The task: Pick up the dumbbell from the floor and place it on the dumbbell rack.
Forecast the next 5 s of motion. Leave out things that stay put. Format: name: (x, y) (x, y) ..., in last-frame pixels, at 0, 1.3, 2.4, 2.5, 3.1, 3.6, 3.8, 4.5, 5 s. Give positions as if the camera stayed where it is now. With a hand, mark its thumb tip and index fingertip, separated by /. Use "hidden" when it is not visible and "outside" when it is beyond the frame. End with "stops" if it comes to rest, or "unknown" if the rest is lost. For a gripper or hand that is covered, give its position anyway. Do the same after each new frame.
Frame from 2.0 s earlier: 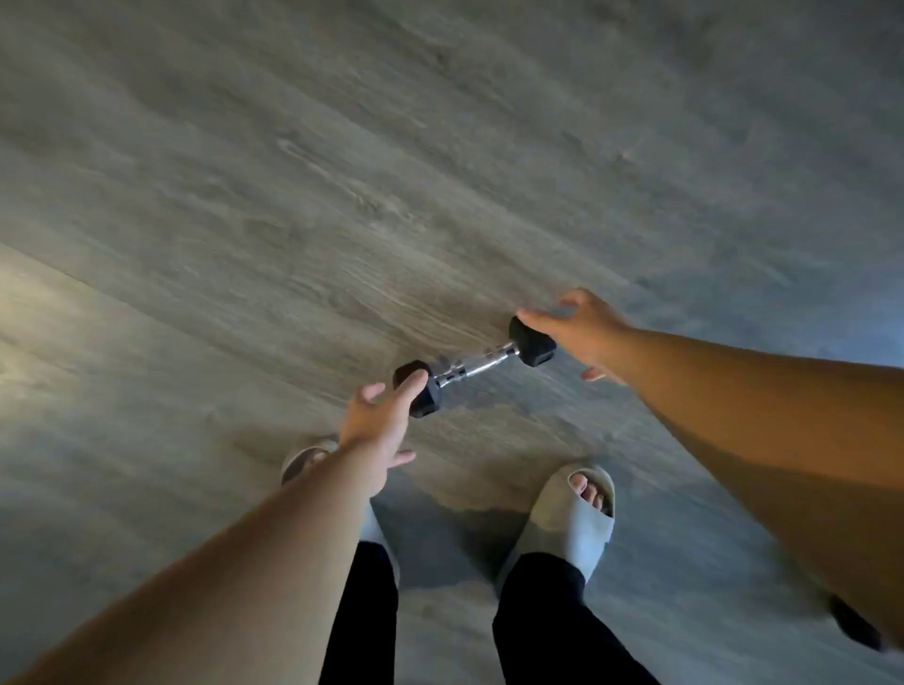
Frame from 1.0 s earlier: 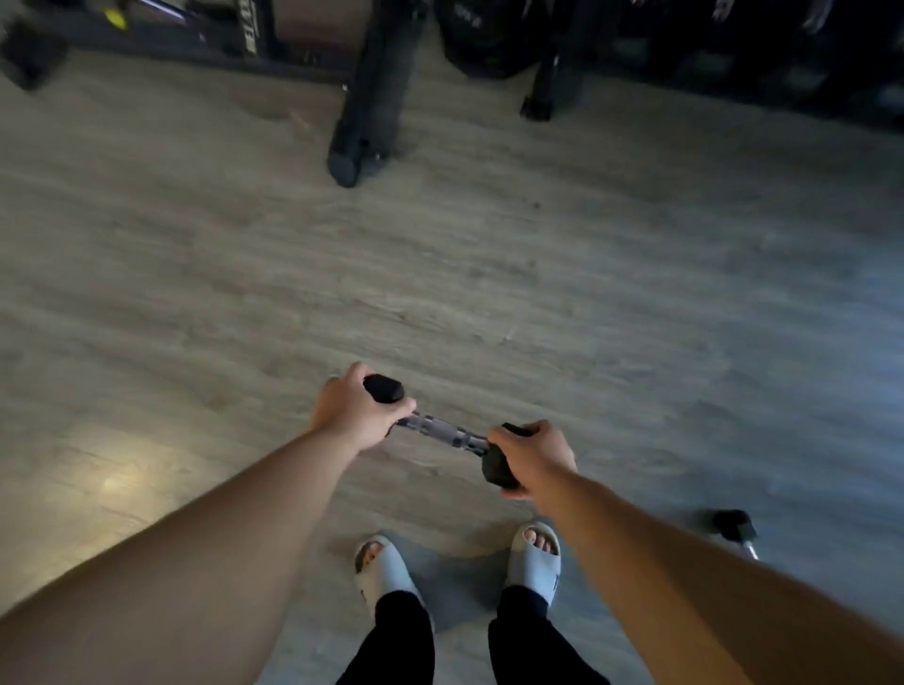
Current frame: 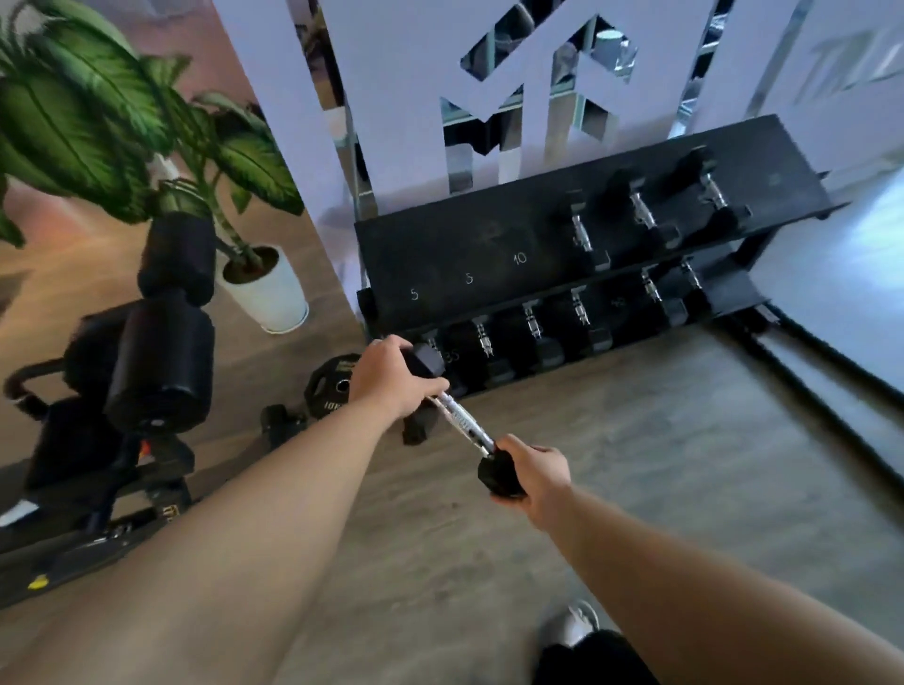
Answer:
small black hex dumbbell: (463, 421) (412, 310) (413, 296) stops
left hand: (449, 382)/(410, 348) (402, 269)/(402, 249) (405, 257)/(407, 251) (409, 247)/(409, 245) (510, 215)/(505, 220) (621, 266)/(611, 270) (666, 319)/(651, 319) (899, 593)/(856, 564) outside
right hand: (493, 446)/(496, 458) (419, 307)/(434, 321) (438, 280)/(451, 287) (445, 268)/(456, 275) (556, 248)/(559, 264) (686, 331)/(682, 355) (739, 407)/(732, 430) outside outside

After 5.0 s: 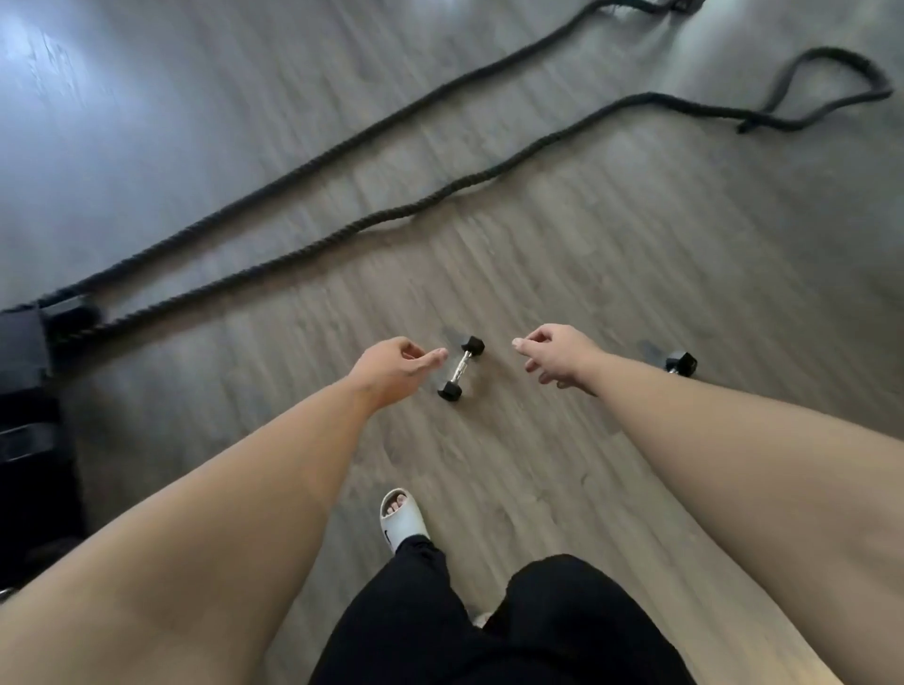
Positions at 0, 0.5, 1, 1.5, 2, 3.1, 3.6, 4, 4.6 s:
small black hex dumbbell: (460, 369) (460, 369) (460, 369) (460, 366) (450, 370) (48, 575) outside outside outside
left hand: (447, 347)/(426, 361) (440, 306)/(427, 328) (457, 362)/(438, 383) (456, 372)/(436, 393) (436, 377)/(423, 387) outside outside outside outside
right hand: (511, 338)/(523, 351) (505, 291)/(515, 298) (483, 327)/(494, 325) (462, 347)/(470, 334) (458, 349)/(468, 343) (105, 534)/(167, 500) outside outside outside

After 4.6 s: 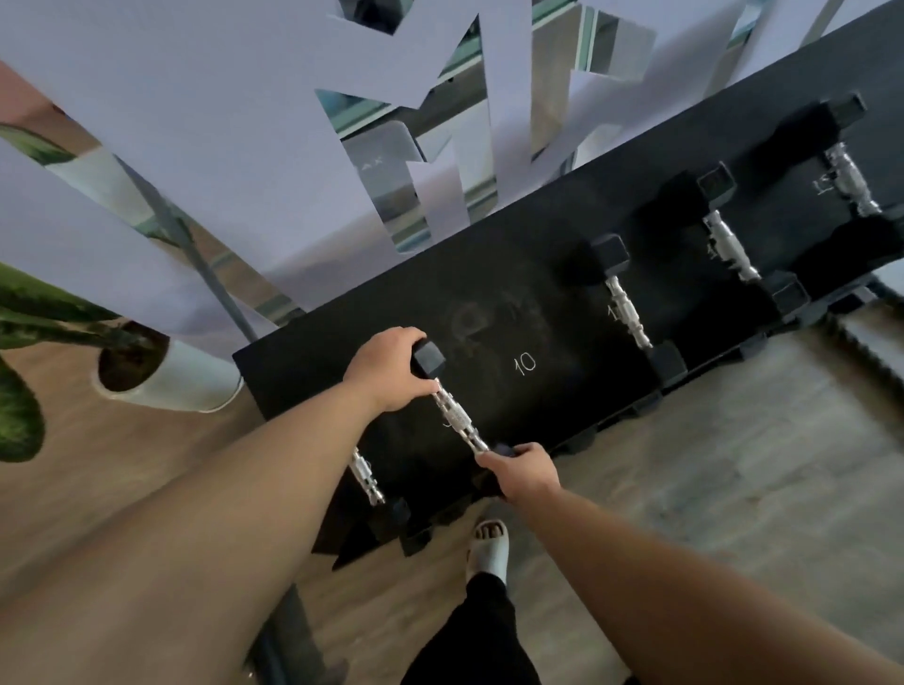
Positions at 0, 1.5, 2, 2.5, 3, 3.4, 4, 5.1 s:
left hand: (437, 385)/(424, 337) (426, 395)/(423, 351) (511, 397)/(498, 391) outside/(890, 655) unknown
right hand: (474, 451)/(509, 450) (450, 481)/(477, 441) (626, 443)/(627, 462) outside unknown

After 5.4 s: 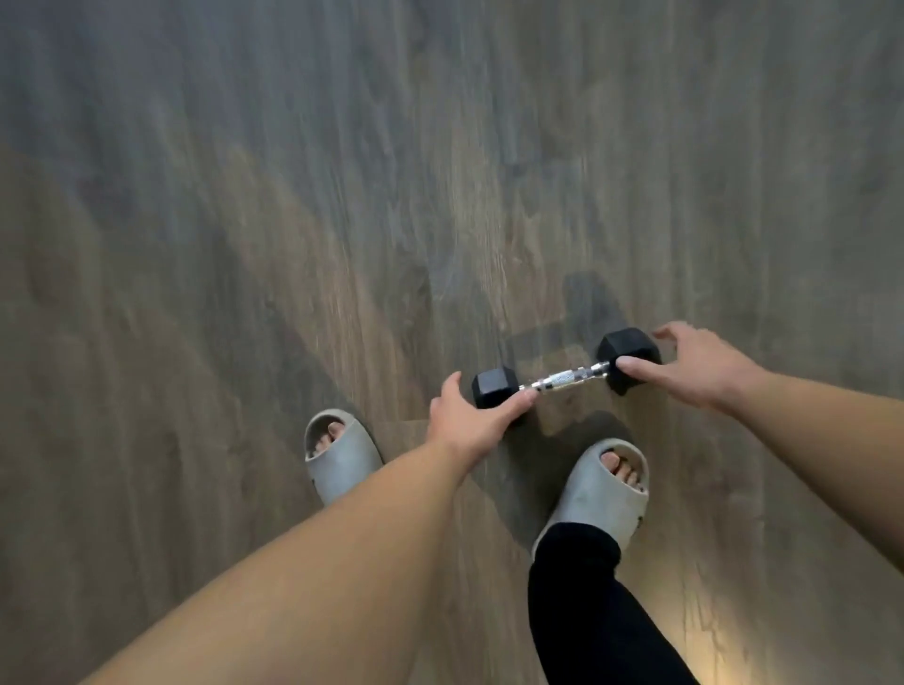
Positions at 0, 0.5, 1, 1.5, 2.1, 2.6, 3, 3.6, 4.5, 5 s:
larger black hex dumbbell: (564, 379) (562, 381) (226, 343) hidden hidden hidden hidden outside outside outside
left hand: (536, 392)/(457, 373) (522, 384)/(476, 370) outside unknown
right hand: (613, 363)/(655, 342) (594, 366)/(634, 334) outside unknown

